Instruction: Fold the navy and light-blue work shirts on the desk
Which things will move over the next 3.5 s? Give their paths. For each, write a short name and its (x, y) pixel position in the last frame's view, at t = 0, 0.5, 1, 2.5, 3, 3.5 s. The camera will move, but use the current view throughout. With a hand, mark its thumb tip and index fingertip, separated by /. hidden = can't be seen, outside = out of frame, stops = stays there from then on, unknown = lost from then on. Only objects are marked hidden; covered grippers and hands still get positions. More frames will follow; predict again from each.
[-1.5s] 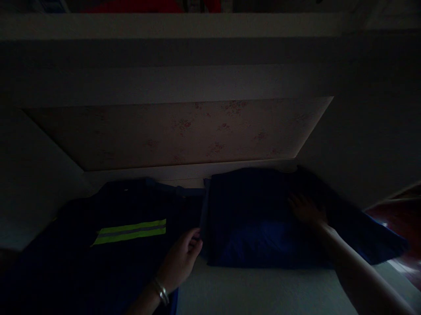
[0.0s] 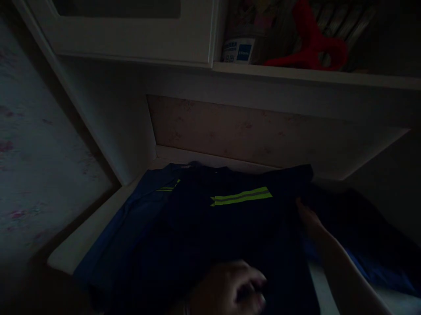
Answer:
navy work shirt with wide reflective stripe: hidden (213, 263) (210, 255) (216, 254) stops
left hand: (264, 299)/(270, 280) (182, 246)/(182, 233) (182, 246)/(181, 230) (182, 242)/(181, 230) stops

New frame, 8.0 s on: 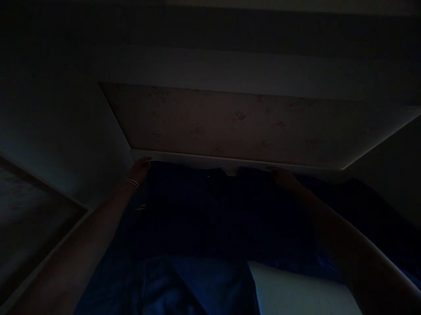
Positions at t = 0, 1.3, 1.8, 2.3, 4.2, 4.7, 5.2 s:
navy work shirt with wide reflective stripe: (220, 214) (215, 213) (229, 220) (223, 236) (228, 219) (329, 231) (310, 221)
right hand: (270, 172)/(266, 168) (264, 173)/(270, 170) (302, 221)/(297, 220) (297, 206)/(292, 204) (289, 184)/(286, 179) (379, 199)/(393, 188) (318, 219)/(316, 207)

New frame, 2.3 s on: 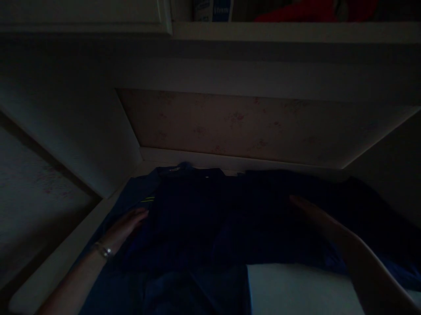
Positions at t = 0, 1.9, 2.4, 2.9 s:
navy work shirt with wide reflective stripe: (220, 223) (226, 210) (320, 223) (304, 215)
right hand: (290, 200)/(287, 199) (283, 179)/(281, 175) (371, 195)/(386, 185) (312, 213)/(311, 203)

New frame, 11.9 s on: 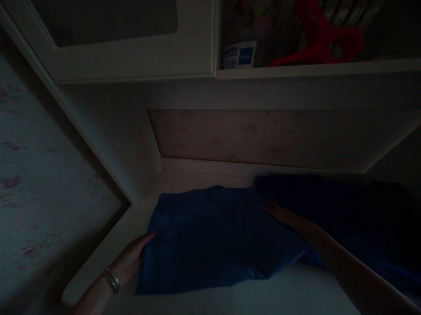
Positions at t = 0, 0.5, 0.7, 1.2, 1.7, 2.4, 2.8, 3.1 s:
light-blue work shirt with thin stripes: (214, 238) (216, 220) (267, 210) (341, 232) stops
left hand: (157, 233)/(163, 237) (190, 201)/(185, 196) (246, 185)/(235, 176) (246, 225)/(242, 227) (233, 222)/(228, 234) stops

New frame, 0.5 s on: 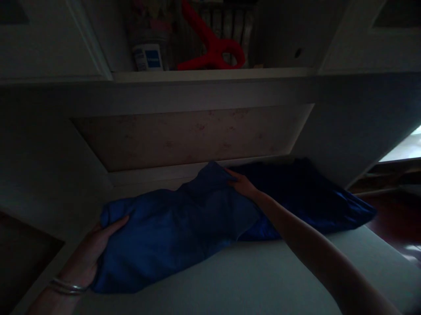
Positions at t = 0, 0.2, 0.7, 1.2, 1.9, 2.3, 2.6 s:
light-blue work shirt with thin stripes: (178, 227) (224, 203) (279, 204) stops
left hand: (132, 219)/(129, 215) (186, 188)/(180, 180) (201, 224)/(201, 227) (188, 226)/(186, 239) (190, 226)/(185, 241) stops
right hand: (228, 182)/(224, 169) (272, 163)/(269, 152) (247, 209)/(244, 208) (190, 222)/(194, 235) stops

